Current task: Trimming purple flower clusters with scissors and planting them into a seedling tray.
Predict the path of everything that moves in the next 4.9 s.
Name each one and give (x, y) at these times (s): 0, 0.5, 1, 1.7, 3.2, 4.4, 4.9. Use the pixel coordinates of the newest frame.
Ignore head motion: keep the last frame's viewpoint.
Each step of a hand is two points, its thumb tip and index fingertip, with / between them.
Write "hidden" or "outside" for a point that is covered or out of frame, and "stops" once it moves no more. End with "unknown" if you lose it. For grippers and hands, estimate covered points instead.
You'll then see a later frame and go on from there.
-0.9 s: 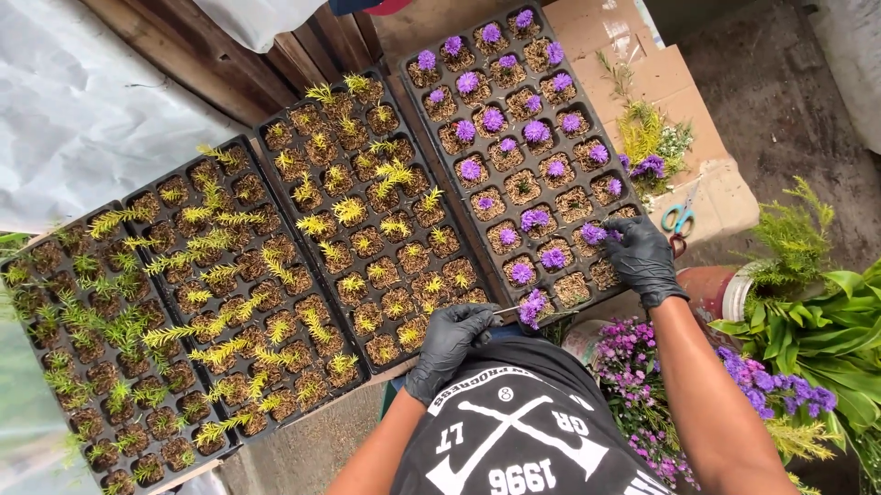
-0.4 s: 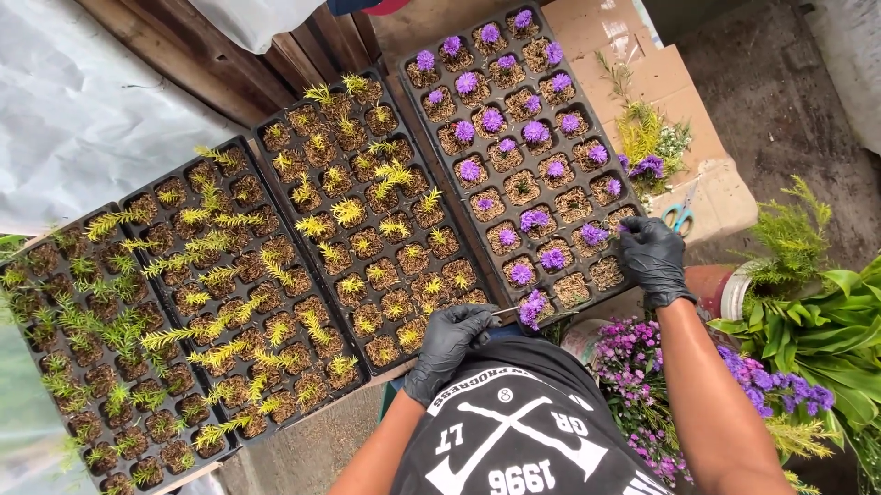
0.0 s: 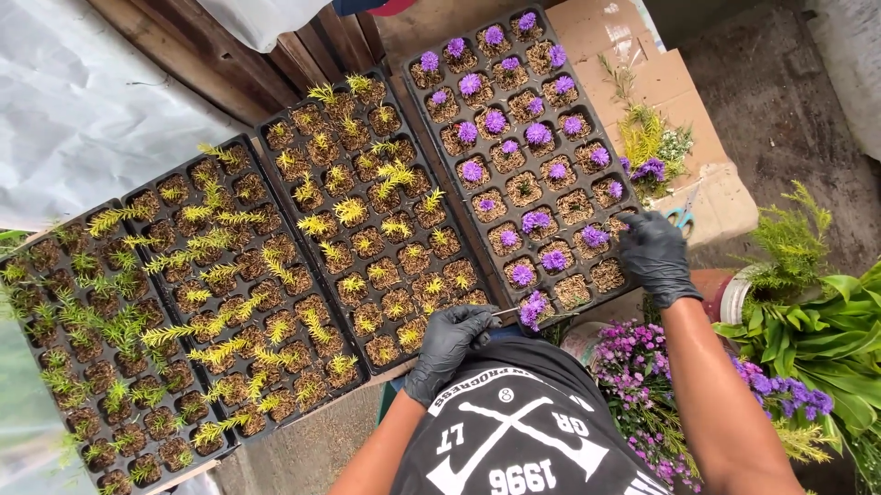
large purple flower head: (595, 237) (592, 233) (571, 292) stops
right hand: (621, 237)/(620, 215) (605, 237)/(604, 231) (601, 283)/(596, 275) (514, 327)/(512, 317) (599, 247)/(600, 242) (590, 256)/(586, 251) (598, 253)/(597, 253)

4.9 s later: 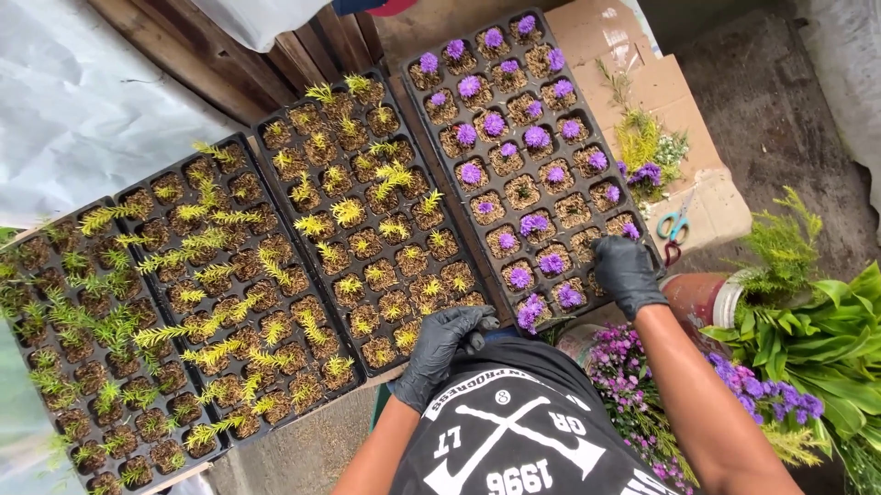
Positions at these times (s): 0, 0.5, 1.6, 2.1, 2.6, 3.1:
small purple flower head: (630, 230) (630, 230) (630, 230) (630, 230) (626, 224) (596, 234)
left hand: (478, 314)/(486, 310) (479, 312)/(488, 308) (509, 331)/(512, 328) (502, 330)/(507, 335) (498, 333)/(501, 338) (500, 336)/(506, 344)
right hand: (595, 258)/(595, 258) (603, 254)/(602, 254) (524, 319)/(519, 311) (621, 249)/(634, 231) (629, 233)/(634, 226) (599, 241)/(608, 242)

